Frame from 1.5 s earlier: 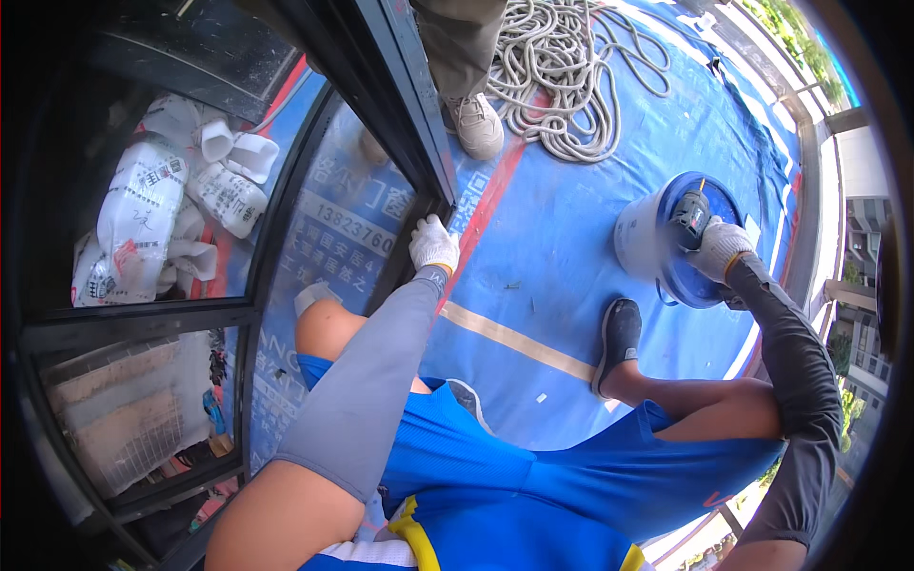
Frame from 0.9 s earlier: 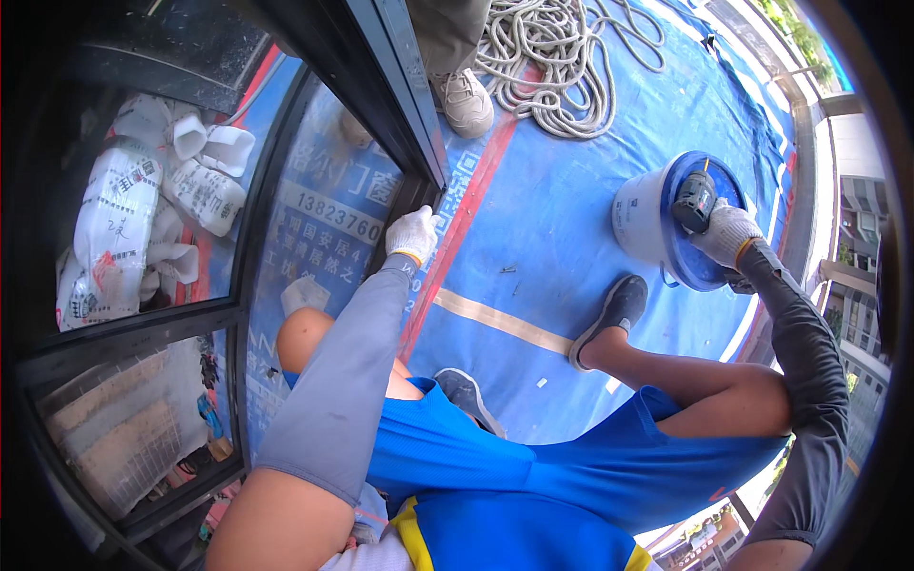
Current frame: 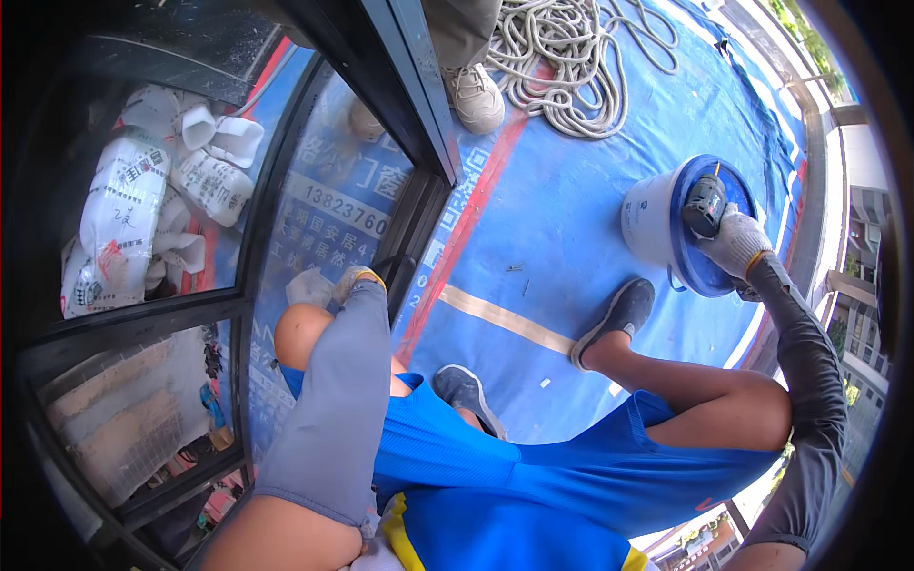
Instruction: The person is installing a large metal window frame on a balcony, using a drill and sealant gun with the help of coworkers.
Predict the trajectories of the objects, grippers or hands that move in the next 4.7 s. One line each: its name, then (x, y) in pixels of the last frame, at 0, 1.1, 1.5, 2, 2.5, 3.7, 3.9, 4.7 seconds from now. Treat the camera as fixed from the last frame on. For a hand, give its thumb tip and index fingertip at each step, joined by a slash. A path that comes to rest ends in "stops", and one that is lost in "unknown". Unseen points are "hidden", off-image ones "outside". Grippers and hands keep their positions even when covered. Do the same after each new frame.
cordless drill: (708, 211) (761, 296) (733, 236) stops
tall dark metal frame post: (407, 79) (407, 79) (407, 79) (407, 79) (407, 79) (425, 139) (430, 153) (430, 112)
short black metal profile: (364, 79) (364, 79) (364, 79) (364, 79) (364, 79) (407, 149) (409, 155) (416, 128)
left hand: (383, 263)/(380, 269) (416, 219)/(411, 206) (453, 204)/(442, 184) (450, 189)/(445, 170) (447, 210)/(441, 190) (441, 160)/(438, 159) (439, 156)/(437, 156) (431, 159)/(430, 156)
right hand: (718, 249)/(743, 229) (698, 238)/(715, 219) (473, 156)/(490, 105) (508, 172)/(514, 128) (744, 277)/(764, 225) (444, 149)/(492, 116) (443, 148)/(499, 131) (489, 197)/(491, 195)

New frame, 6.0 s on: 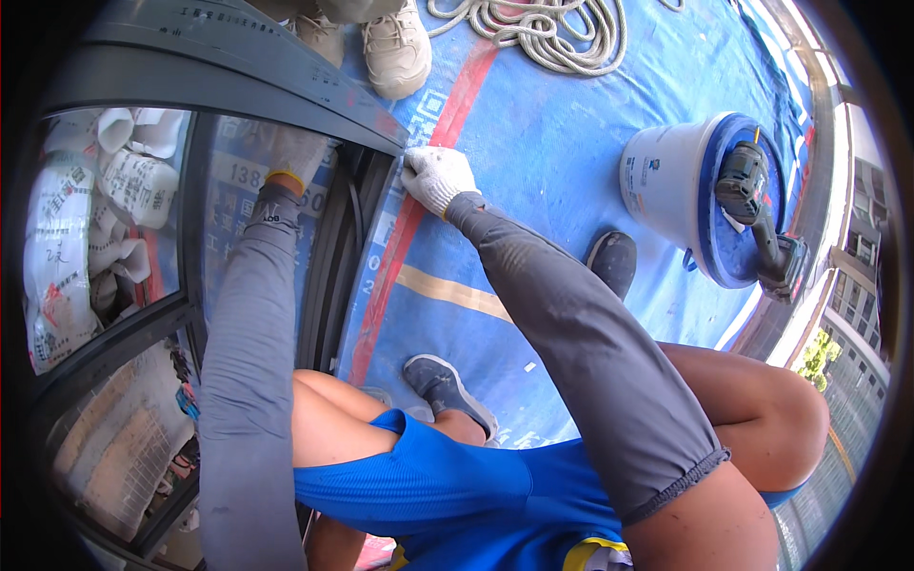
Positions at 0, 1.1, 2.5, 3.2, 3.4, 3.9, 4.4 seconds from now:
short black metal profile: (243, 93) (105, 63) hidden outside hidden hidden hidden
left hand: (319, 131)/(316, 122) (220, 39)/(171, 31) (262, 52)/(176, 61) (256, 75)/(235, 70) (261, 66)/(245, 53) unknown
right hand: (409, 167)/(413, 168) (216, 121)/(285, 37) (284, 167)/(325, 97) (283, 186)/(309, 86) unknown

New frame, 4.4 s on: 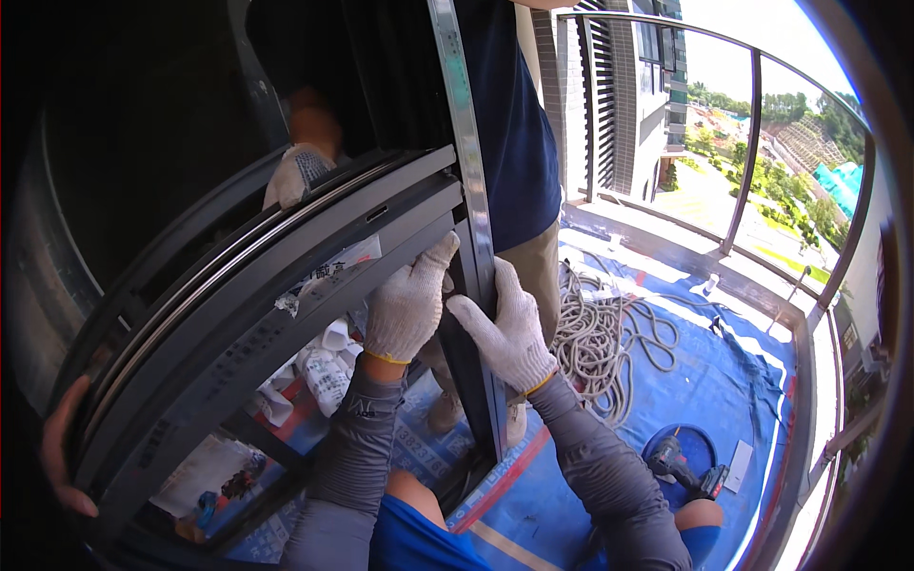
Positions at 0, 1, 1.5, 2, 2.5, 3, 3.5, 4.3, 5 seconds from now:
tall dark metal frame post: (474, 207) (468, 179) (474, 195) (488, 386) (482, 386) (495, 335) (486, 251) (493, 217) (505, 375)
short black metal profile: (468, 350) (473, 350) (470, 365) (469, 387) (466, 387) (470, 347) (466, 341) (469, 350) (488, 374)
left hand: (452, 238)/(450, 255) (448, 245)/(445, 243) (390, 300)/(399, 301) (408, 314)/(416, 324) (405, 298)/(430, 300) (459, 327)/(458, 309) (456, 328)/(454, 308) (458, 327)/(456, 310) (479, 350)/(475, 338)
right hand: (458, 303)/(484, 263) (454, 311)/(487, 272) (449, 324)/(489, 278) (460, 297)/(474, 269) (458, 305)/(472, 280) (468, 356)/(501, 312) (464, 347)/(493, 316) (471, 348)/(499, 320) (485, 316)/(512, 300)

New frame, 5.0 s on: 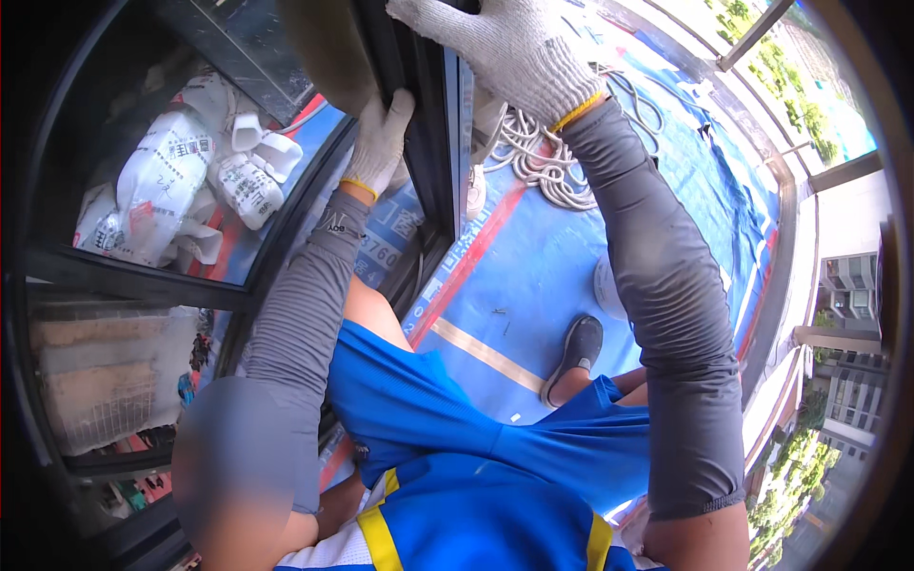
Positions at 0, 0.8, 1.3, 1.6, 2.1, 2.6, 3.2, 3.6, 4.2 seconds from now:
cordless drill: (721, 311) (721, 311) (721, 311) (721, 311) (721, 311) (680, 246) (546, 160) (525, 151) (516, 140)
tall dark metal frame post: (454, 114) (477, 120) (488, 125) (528, 130) (557, 111) (565, 86) (560, 76) (561, 75) (563, 57)
short black metal profile: (426, 114) (453, 119) (466, 130) (506, 134) (531, 119) (538, 95) (531, 89) (534, 88) (536, 71)
left hand: (410, 83)/(405, 74) (447, 57)/(443, 62) (480, 30)/(479, 43) (528, 32)/(515, 51) (555, 64)/(527, 67) (511, 103)/(516, 94) (528, 137)/(512, 124) (519, 139)/(507, 131) (482, 123)/(503, 121)
right hand: outside outside outside outside (704, 248)/(705, 228) (666, 280)/(683, 269) (519, 206)/(537, 185) (508, 194)/(528, 172) (498, 185)/(523, 181)

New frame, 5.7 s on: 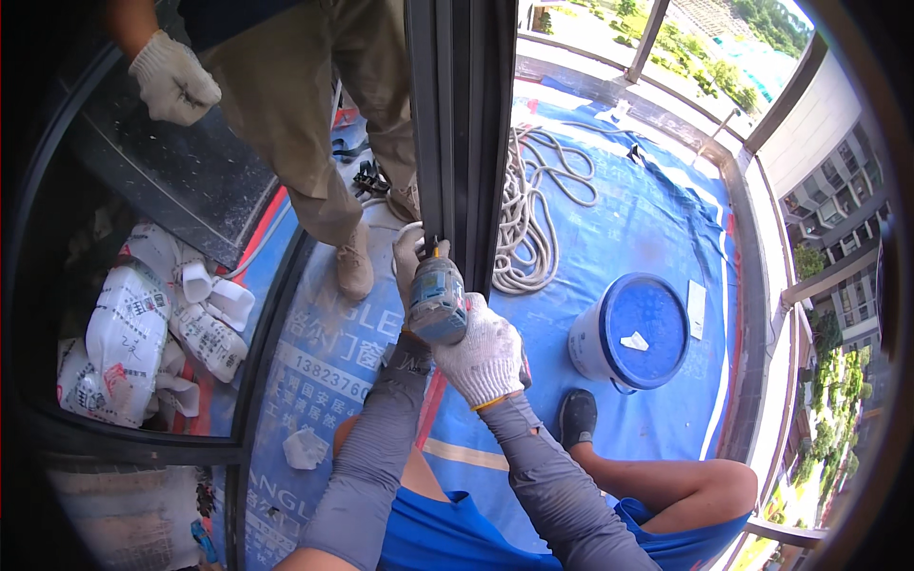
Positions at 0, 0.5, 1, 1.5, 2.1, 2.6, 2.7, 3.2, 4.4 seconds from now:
cordless drill: (440, 301) (559, 369) (666, 330) (682, 360) (707, 340) stops
tall dark metal frame post: (471, 143) (458, 80) stops
short black metal profile: (446, 164) (443, 207) (443, 207) (443, 207) (429, 162) (503, 434) (565, 457) (855, 260) (631, 275)
left hand: (444, 244)/(428, 233) (469, 280)/(470, 277) (617, 331)/(612, 324) (499, 90)/(444, 32) (473, 269)/(408, 236) (491, 344)/(444, 305) (537, 355)/(484, 313) (701, 483)/(649, 465) (660, 394)/(629, 397)
right hand: (436, 329)/(463, 313) (559, 384)/(564, 350) (671, 351)/(679, 332) (656, 326)/(670, 302) (601, 93)/(575, 75) (644, 489)/(610, 352) (733, 495)/(722, 382) unknown

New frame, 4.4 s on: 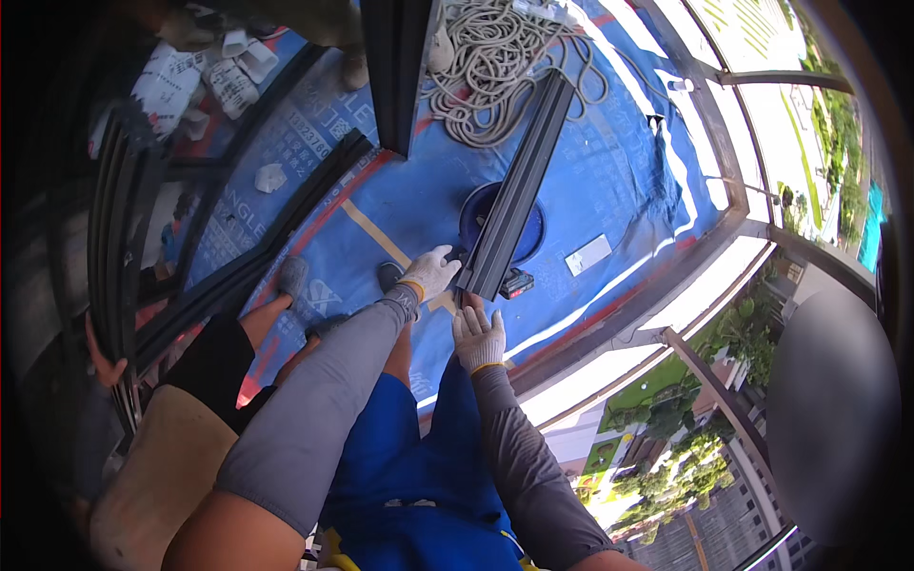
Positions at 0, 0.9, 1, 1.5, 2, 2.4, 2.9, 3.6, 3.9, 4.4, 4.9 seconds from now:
left hand: (456, 262)/(447, 249) (406, 487)/(409, 482) (394, 495)/(397, 490) (337, 513)/(341, 513) (355, 496)/(361, 492) (261, 488)/(263, 484) (248, 498)/(250, 495) (166, 481)/(167, 479) (160, 464)/(160, 463) (151, 416)/(150, 416) (143, 409)/(145, 410)
right hand: (501, 309)/(478, 305) (363, 398)/(375, 394) (350, 436)/(358, 430) (242, 461)/(247, 457) (211, 480)/(211, 474) (186, 483)/(188, 480) (171, 496)/(171, 494) (149, 460)/(150, 457) (141, 442)/(143, 441) unknown

